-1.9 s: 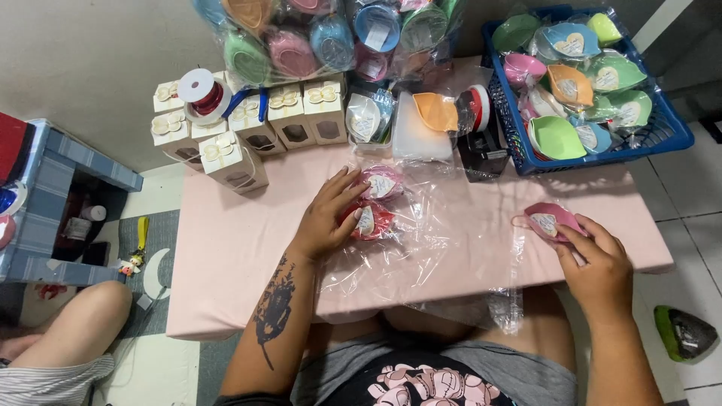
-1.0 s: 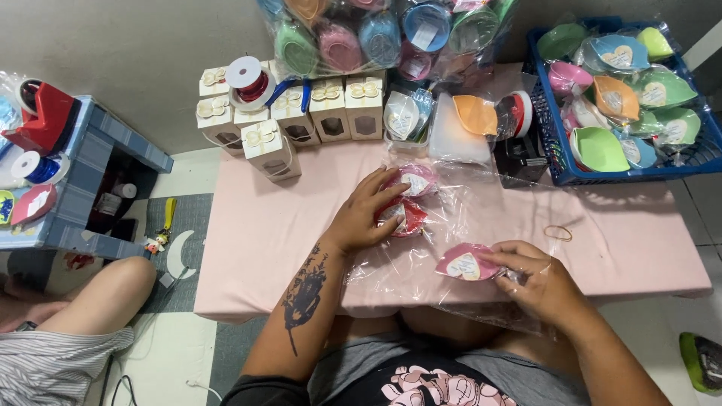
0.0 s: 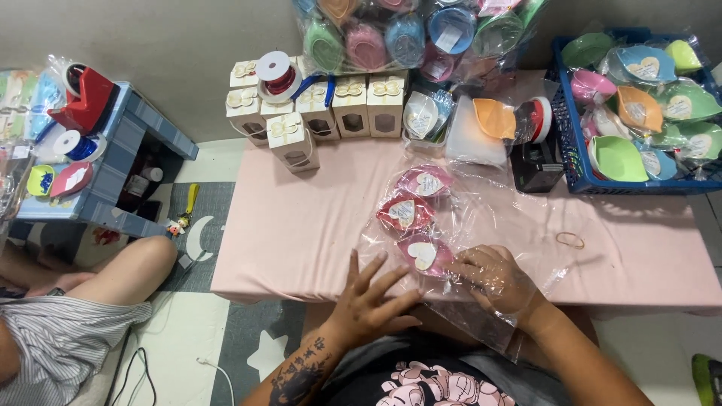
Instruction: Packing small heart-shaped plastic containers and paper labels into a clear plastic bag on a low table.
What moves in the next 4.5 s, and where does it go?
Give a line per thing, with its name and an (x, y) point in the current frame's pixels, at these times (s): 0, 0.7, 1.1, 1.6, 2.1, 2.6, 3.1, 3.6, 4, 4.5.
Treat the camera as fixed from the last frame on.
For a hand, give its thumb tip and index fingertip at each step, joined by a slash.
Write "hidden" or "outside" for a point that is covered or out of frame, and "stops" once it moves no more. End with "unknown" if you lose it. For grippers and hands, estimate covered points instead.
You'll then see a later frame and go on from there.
wrapped pink leaf-shaped dish with heart label: (425, 255) (417, 257) (407, 258) (409, 260) (406, 251) (436, 249) (433, 256) (425, 256) (427, 262) (427, 262)
clear plastic bag: (463, 250) (456, 247) (451, 247) (457, 246) (464, 244) (488, 241) (484, 236) (482, 234) (489, 238) (503, 240)
left hand: (424, 315)/(421, 289) (461, 311)/(470, 307) (450, 306)/(468, 303) (420, 297)/(423, 295) (429, 290)/(433, 287) (467, 302)/(463, 279) (440, 233)/(451, 201) (436, 240)/(451, 202) (432, 241)/(449, 205) (438, 239)/(454, 206)
right hand: (465, 284)/(445, 265) (456, 278)/(441, 248) (451, 282)/(441, 276) (440, 295)/(432, 276) (436, 269)/(437, 250) (482, 268)/(474, 241) (465, 268)/(460, 256) (460, 268)/(449, 253) (491, 265)/(468, 247) (487, 259)/(477, 235)

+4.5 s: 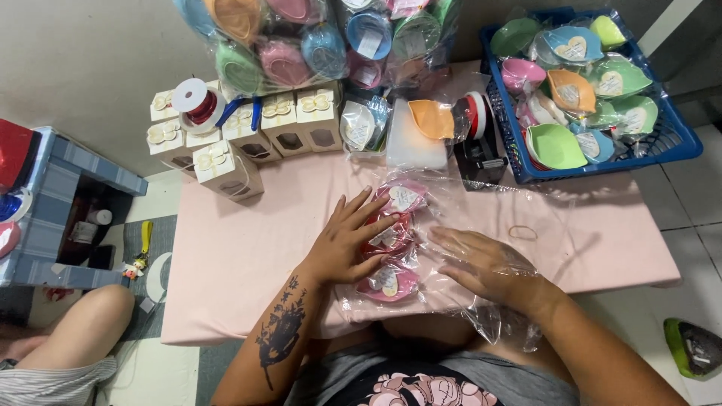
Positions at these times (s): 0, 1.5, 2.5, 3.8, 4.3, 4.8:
left hand: (388, 258)/(399, 221) (382, 258)/(394, 226) (383, 251)/(395, 221) (386, 254)/(396, 220) (383, 252)/(394, 215) (374, 239)/(386, 209)
right hand: (439, 273)/(427, 247) (409, 226)/(412, 191) (415, 284)/(402, 270) (450, 243)/(437, 193) (450, 233)/(438, 204) (630, 128)/(625, 122)

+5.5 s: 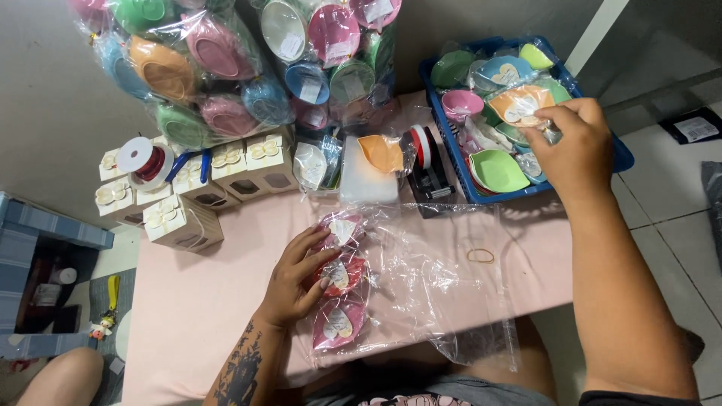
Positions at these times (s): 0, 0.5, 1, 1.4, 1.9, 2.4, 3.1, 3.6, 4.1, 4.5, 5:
wrapped orange leaf-shaped dish with heart label: (520, 105) (527, 268) (418, 287) (394, 289) (391, 298) (374, 300) (340, 323) (354, 315) (349, 325) stops
left hand: (328, 278)/(339, 249) (328, 283)/(336, 255) (355, 353)/(350, 334) (356, 347)/(350, 345) (349, 346)/(346, 347) (351, 346)/(348, 348) (357, 348)/(355, 349) (368, 351)/(360, 319) (371, 262)/(352, 222) (376, 269)/(378, 235) (275, 225)/(305, 229)
right hand: (525, 131)/(540, 115) (546, 290)/(553, 279) (447, 302)/(442, 278) (419, 300)/(418, 284) (423, 311)/(424, 291) (416, 314)/(415, 303) (371, 329)/(357, 296) (396, 309)/(379, 284) (402, 309)/(384, 289) (422, 301)/(419, 288) (574, 156)/(559, 149)

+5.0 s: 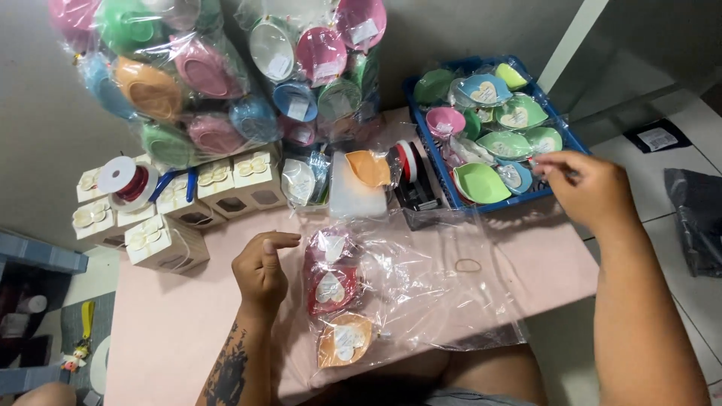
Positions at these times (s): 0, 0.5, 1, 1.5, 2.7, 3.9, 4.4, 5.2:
wrapped green leaf-shaped dish with heart label: (504, 144) (505, 145) (518, 128) (510, 232) (402, 258) (387, 260) (365, 267) (344, 267)
clear plastic bag: (412, 291) (412, 291) (412, 291) (412, 291) (409, 283) (419, 304) (409, 307) (408, 307)
left hand: (267, 243)/(297, 245) (285, 231)/(310, 239) (293, 231)/(312, 235) (312, 241)/(312, 225) (318, 243)/(311, 224) (332, 253)/(338, 240) (336, 254)/(338, 237) (347, 270)/(351, 246)
right hand: (550, 168)/(537, 161) (515, 153)/(520, 134) (543, 131)/(548, 115) (540, 239)/(531, 217) (430, 268)/(416, 241) (417, 284)/(417, 245) (392, 283)/(381, 266) (371, 279)/(369, 259)

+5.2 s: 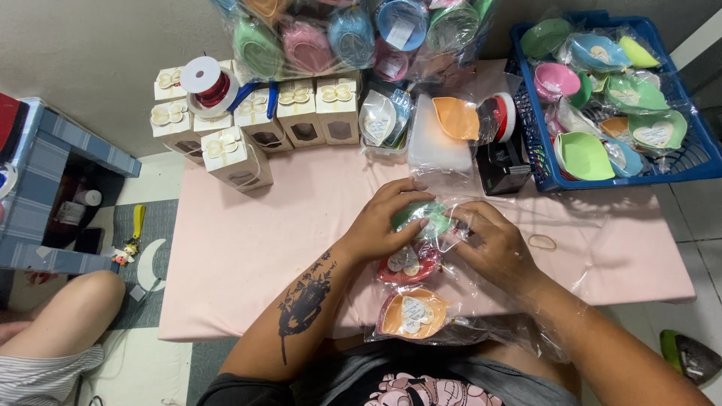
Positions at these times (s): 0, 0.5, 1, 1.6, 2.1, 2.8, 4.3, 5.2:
clear plastic bag: (476, 273) (474, 269) (472, 269) (472, 267) (470, 267) (468, 261) (469, 256) (472, 263)
left hand: (425, 223)/(433, 199) (396, 204)/(418, 185) (405, 202)/(414, 184) (381, 184)/(389, 161) (391, 194)/(394, 178) (383, 187)/(385, 192) (417, 208)/(387, 161) (416, 214)/(411, 176)
right hand: (445, 237)/(447, 216) (443, 240)/(447, 230) (435, 234)/(430, 226) (442, 242)/(429, 229) (428, 249)/(416, 238) (413, 231)/(426, 194) (439, 214)/(449, 198) (439, 236)/(444, 196)

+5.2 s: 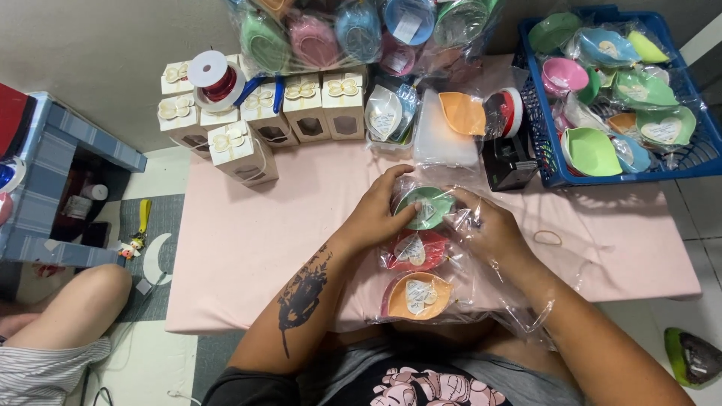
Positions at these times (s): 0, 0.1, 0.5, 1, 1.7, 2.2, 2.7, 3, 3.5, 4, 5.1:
wrapped green leaf-shaped dish with heart label: (643, 89) (643, 89) (643, 89) (643, 89) (643, 89) (640, 86) (649, 79) (655, 80) outside outside outside
left hand: (421, 207)/(416, 169) (415, 206)/(411, 167) (405, 194)/(408, 172) (417, 206)/(420, 174) (414, 203)/(419, 174) (411, 199)/(419, 172) (410, 198)/(418, 171) (408, 198)/(415, 172) (406, 198)/(413, 173) (401, 194)/(411, 173) (409, 203)/(417, 177)
right hand: (443, 229)/(448, 189) (443, 233)/(446, 191) (443, 227)/(445, 199) (436, 219)/(440, 193) (699, 152)/(668, 141) (623, 101)/(608, 115) (618, 103)/(625, 72) (608, 118)/(604, 107) (620, 189)/(605, 184) (604, 240)/(609, 204) (684, 281)/(687, 262)

